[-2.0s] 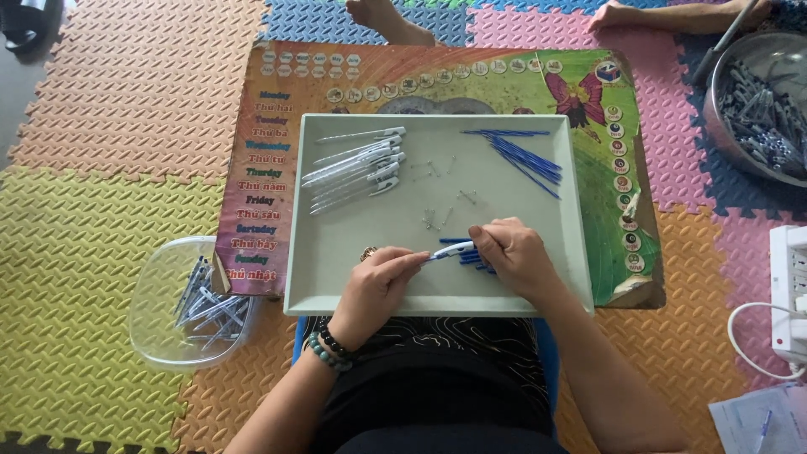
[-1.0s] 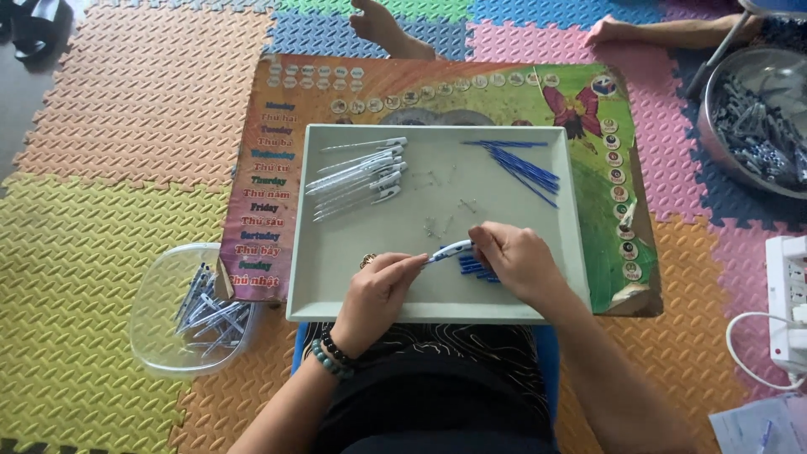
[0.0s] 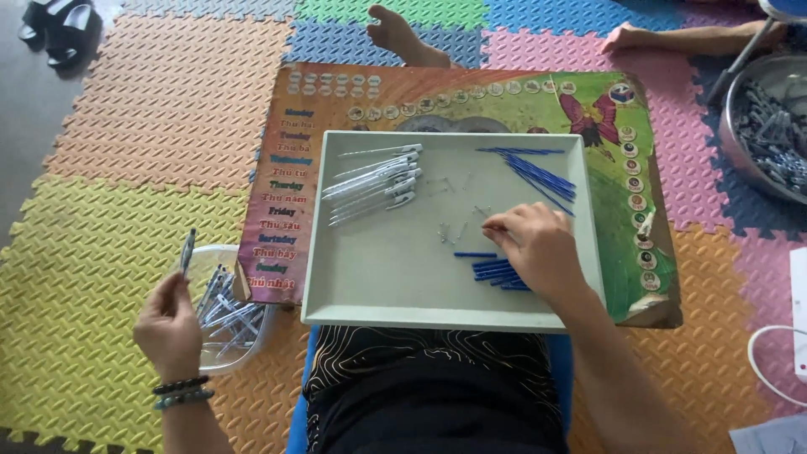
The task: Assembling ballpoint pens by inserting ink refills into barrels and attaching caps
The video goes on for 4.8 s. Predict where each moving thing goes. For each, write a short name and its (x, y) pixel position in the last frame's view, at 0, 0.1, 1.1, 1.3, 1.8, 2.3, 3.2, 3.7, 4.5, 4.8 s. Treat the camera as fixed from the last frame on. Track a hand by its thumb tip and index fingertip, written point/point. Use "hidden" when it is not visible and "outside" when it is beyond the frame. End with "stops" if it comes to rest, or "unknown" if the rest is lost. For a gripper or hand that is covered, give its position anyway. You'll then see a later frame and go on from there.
white and blue ballpoint pen: (185, 257) (193, 275) hidden hidden hidden hidden hidden hidden hidden hidden
clear pen barrel with white clip: (373, 211) (373, 211) (379, 213) (431, 230) (444, 250) (452, 258) (430, 237) (436, 242) (447, 252) (446, 254)
thin blue ink refill: hidden hidden hidden hidden hidden hidden (526, 202) (512, 218) (507, 226) (481, 237)
small metal spring: hidden hidden (504, 225) (517, 225) (495, 244) hidden hidden hidden hidden hidden
left hand: (180, 287)/(175, 274) (188, 294)/(172, 279) (371, 202)/(375, 194) (418, 239)/(428, 227) (427, 255)/(439, 245) (436, 264)/(447, 252) (419, 264)/(423, 235) (416, 259)/(432, 240) (422, 268)/(444, 249) (424, 267)/(439, 244)
right hand: (487, 233)/(487, 227) (484, 232)/(478, 223) (514, 239)/(513, 229) (518, 234)/(524, 226) (503, 248)/(502, 243) (495, 256)/(492, 248) (555, 215)/(561, 209) (553, 215)/(550, 213) (539, 209)/(536, 200) (501, 222)/(504, 216)

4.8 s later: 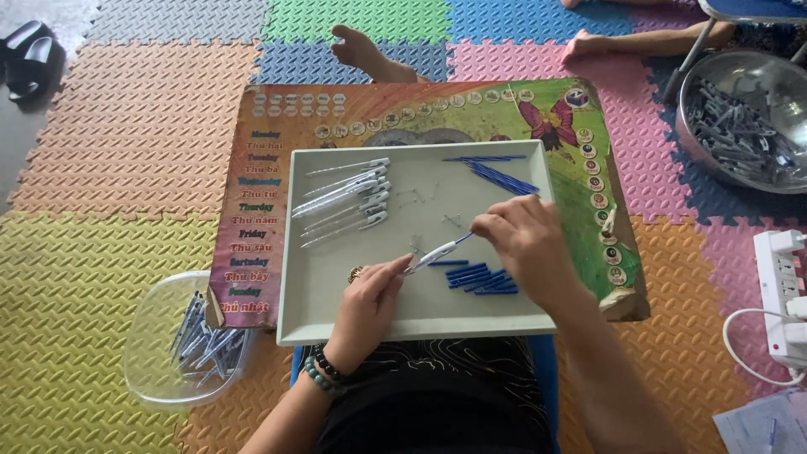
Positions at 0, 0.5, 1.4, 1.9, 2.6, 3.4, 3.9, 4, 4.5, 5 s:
clear pen barrel with white clip: (417, 264) (415, 261) (404, 257) (402, 252) (416, 264) stops
thin blue ink refill: (451, 245) (422, 257) hidden hidden hidden hidden hidden hidden hidden hidden
short blue pen plunger: (449, 262) (449, 262) (449, 262) (450, 256) (462, 241) (457, 244) hidden hidden hidden hidden
left hand: (398, 278)/(412, 254) (399, 280)/(401, 249) (398, 267)/(404, 239) (392, 268)/(400, 244) (398, 279)/(414, 262) stops
right hand: (470, 229)/(472, 223) (450, 239)/(447, 227) (451, 249)/(438, 230) (457, 255)/(459, 249) (473, 235)/(470, 228) (458, 243)/(451, 228) (462, 247)/(453, 243) (460, 248)/(453, 244) (459, 246)/(456, 244) (460, 247)/(459, 249)

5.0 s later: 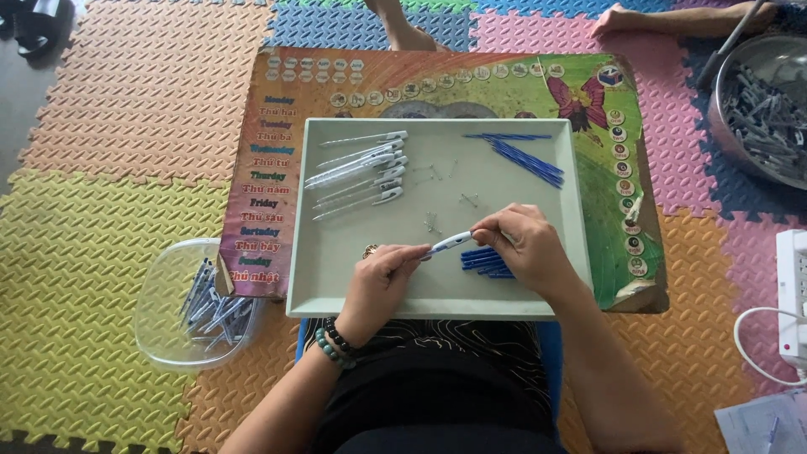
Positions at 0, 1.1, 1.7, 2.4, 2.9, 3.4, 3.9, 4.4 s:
clear pen barrel with white clip: (432, 250) (436, 252) (188, 251) hidden hidden hidden hidden hidden
clear pen barrel with white clip: (359, 206) (359, 206) (359, 206) (360, 206) (412, 233) (428, 250) (434, 251) (426, 237)
small metal spring: hidden hidden hidden (452, 220) (483, 209) (467, 226) hidden hidden
left hand: (415, 260)/(430, 248) (418, 260)/(433, 250) (179, 276)/(178, 259) (350, 219)/(356, 205) (394, 253)/(409, 235) (408, 262)/(425, 249) (416, 264)/(432, 251) (410, 261)/(420, 241)
right hand: (477, 232)/(475, 234) (470, 224)/(488, 253) (464, 214)/(468, 212) (460, 234)/(458, 223) (494, 212)/(489, 205) (474, 224)/(472, 219) (477, 233)/(475, 221) (549, 193)/(554, 187)

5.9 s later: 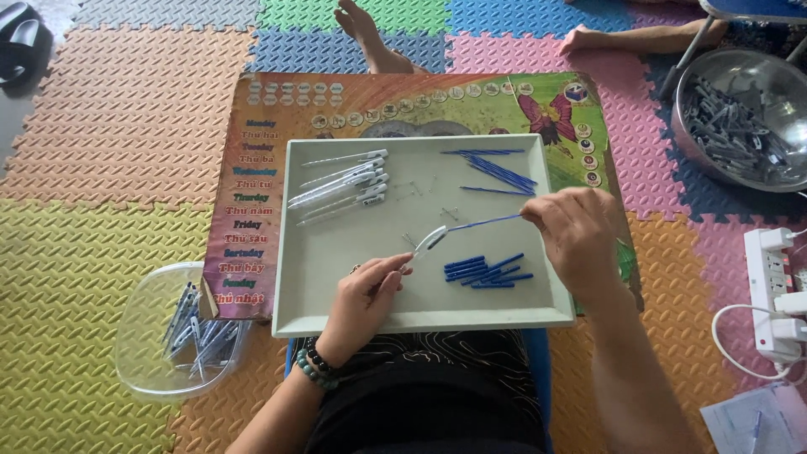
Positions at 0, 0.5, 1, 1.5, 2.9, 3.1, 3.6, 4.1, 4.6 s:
clear pen barrel with white clip: (414, 256) (420, 259) (412, 254) (417, 262) (422, 264) (423, 264) (422, 263) (425, 263) (429, 264)
thin blue ink refill: (485, 222) (463, 225) hidden hidden hidden hidden hidden hidden hidden
short blue pen plunger: hidden hidden (498, 265) (486, 229) (476, 239) (476, 237) (472, 237) (471, 240) (468, 248)
left hand: (396, 272)/(411, 253) (400, 273)/(415, 254) (396, 278)/(407, 255) (401, 283)/(412, 261) stops
right hand: (518, 212)/(521, 205) (484, 212)/(486, 196) (518, 259)/(507, 247) (503, 236)/(501, 227) (493, 237)/(489, 228) (493, 240)/(487, 223) (484, 231)/(484, 230) (478, 235)/(482, 239) (474, 249)/(472, 240)

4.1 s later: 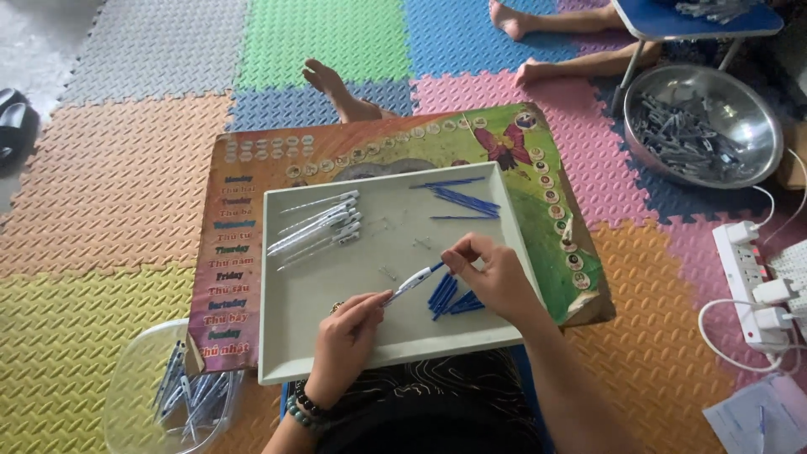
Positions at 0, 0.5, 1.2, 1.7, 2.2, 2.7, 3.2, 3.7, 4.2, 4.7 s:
clear pen barrel with white clip: (397, 293) (402, 293) (404, 296) (405, 298) (405, 299) (408, 301) (411, 308) (414, 307) (414, 304) (401, 289)
left hand: (379, 316)/(390, 296) (380, 315)/(391, 297) (381, 317)/(395, 298) (379, 319)/(397, 299) (382, 318)/(397, 302) (386, 321)/(399, 299) (394, 325)/(404, 310) (398, 325)/(405, 311) (394, 320)/(401, 308) (379, 306)/(385, 295)
right hand: (444, 260)/(449, 263) (442, 273)/(440, 266) (440, 292)/(439, 277) (450, 288)/(444, 277) (449, 290)/(446, 280) (452, 294)/(449, 282) (455, 303)/(457, 291) (457, 294)/(461, 283) (456, 296)/(458, 286) (461, 275)/(455, 265)

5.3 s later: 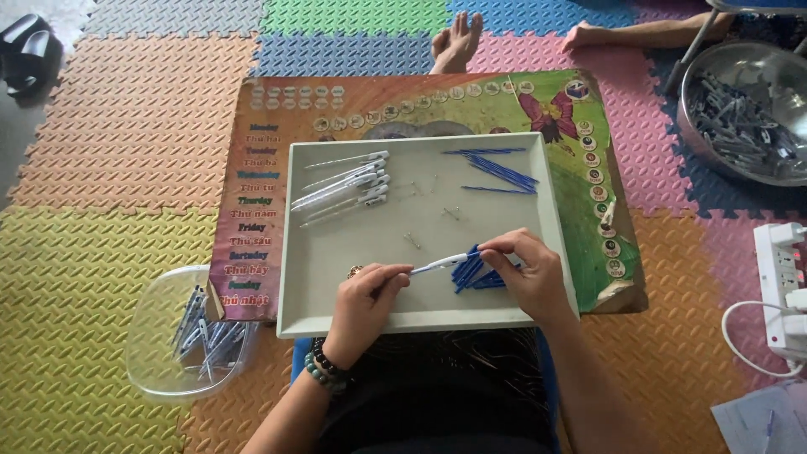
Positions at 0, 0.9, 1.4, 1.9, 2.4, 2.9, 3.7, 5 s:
right hand: (482, 255)/(481, 252) (476, 255)/(474, 254) (470, 267)/(469, 261) (469, 268)/(472, 265) (468, 269)/(472, 264) (465, 273)/(466, 273) (469, 268)/(465, 267) (467, 269)/(466, 263)

